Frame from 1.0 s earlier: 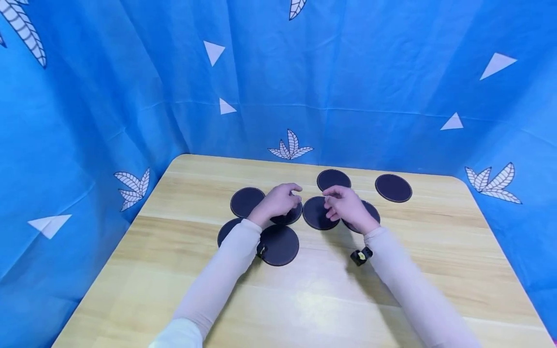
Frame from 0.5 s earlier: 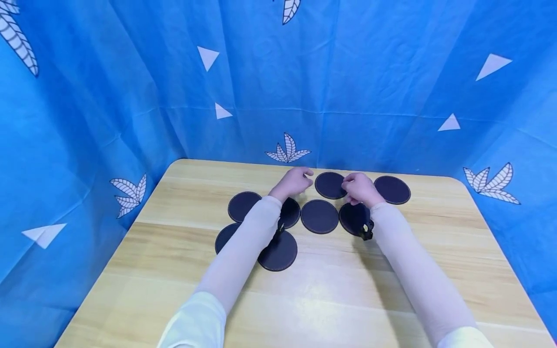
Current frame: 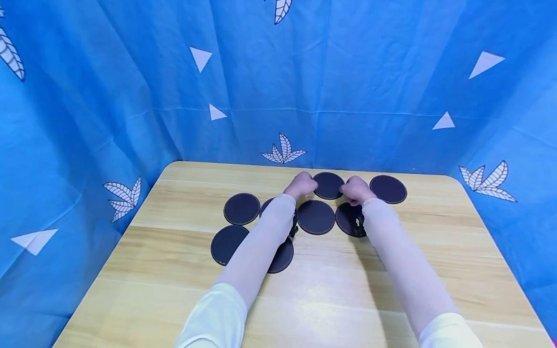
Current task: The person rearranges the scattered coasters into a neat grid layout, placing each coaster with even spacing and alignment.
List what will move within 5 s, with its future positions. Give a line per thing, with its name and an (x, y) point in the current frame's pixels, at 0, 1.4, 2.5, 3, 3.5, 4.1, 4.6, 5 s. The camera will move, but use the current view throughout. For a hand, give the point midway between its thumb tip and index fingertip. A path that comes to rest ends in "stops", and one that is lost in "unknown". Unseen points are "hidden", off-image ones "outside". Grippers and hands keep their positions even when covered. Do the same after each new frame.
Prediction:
round dark coaster: (328, 186) (321, 175) (317, 187) (318, 192) (316, 198) (317, 210) (318, 218) (318, 223)
left hand: (308, 186) (305, 172) (300, 183) (300, 186) (299, 192) (299, 204) (299, 212) (299, 218)
right hand: (341, 190) (332, 172) (327, 184) (330, 189) (330, 195) (331, 207) (332, 214) (332, 220)

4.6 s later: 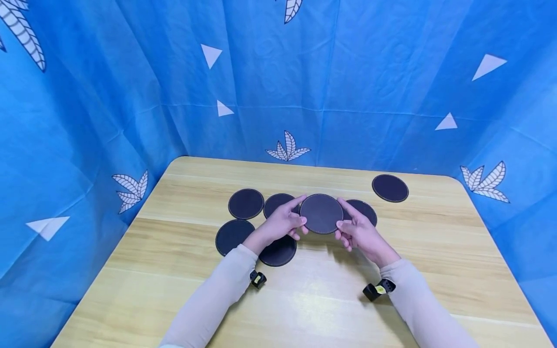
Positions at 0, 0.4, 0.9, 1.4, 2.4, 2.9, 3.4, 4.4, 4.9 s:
round dark coaster: (321, 214) (321, 218) (320, 227) (320, 233) (319, 249) stops
left hand: (303, 208) (303, 213) (302, 220) (302, 227) (304, 241) stops
right hand: (335, 211) (335, 216) (333, 224) (332, 230) (331, 244) stops

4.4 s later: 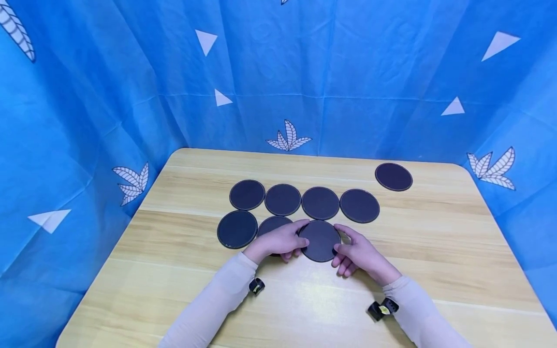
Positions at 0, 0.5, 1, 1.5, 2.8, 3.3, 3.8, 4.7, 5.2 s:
round dark coaster: (393, 177) (393, 177) (393, 177) (393, 177) (395, 175) (395, 176) (388, 174) (378, 167) (377, 165)
left hand: (307, 232) (308, 233) (315, 228) (316, 211) (366, 173) (371, 165) (372, 165) (359, 164) (360, 158)
right hand: (332, 237) (332, 236) (331, 235) (330, 233) (392, 177) (409, 171) (404, 169) (391, 164) (389, 162)

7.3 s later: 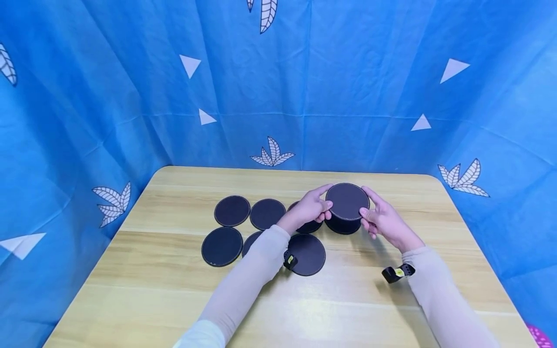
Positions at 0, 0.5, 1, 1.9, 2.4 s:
round dark coaster: (347, 201) (345, 214) (347, 230) (351, 253) (351, 256)
left hand: (331, 194) (328, 206) (329, 221) (336, 246) (334, 248)
right hand: (358, 198) (356, 211) (357, 228) (361, 250) (361, 253)

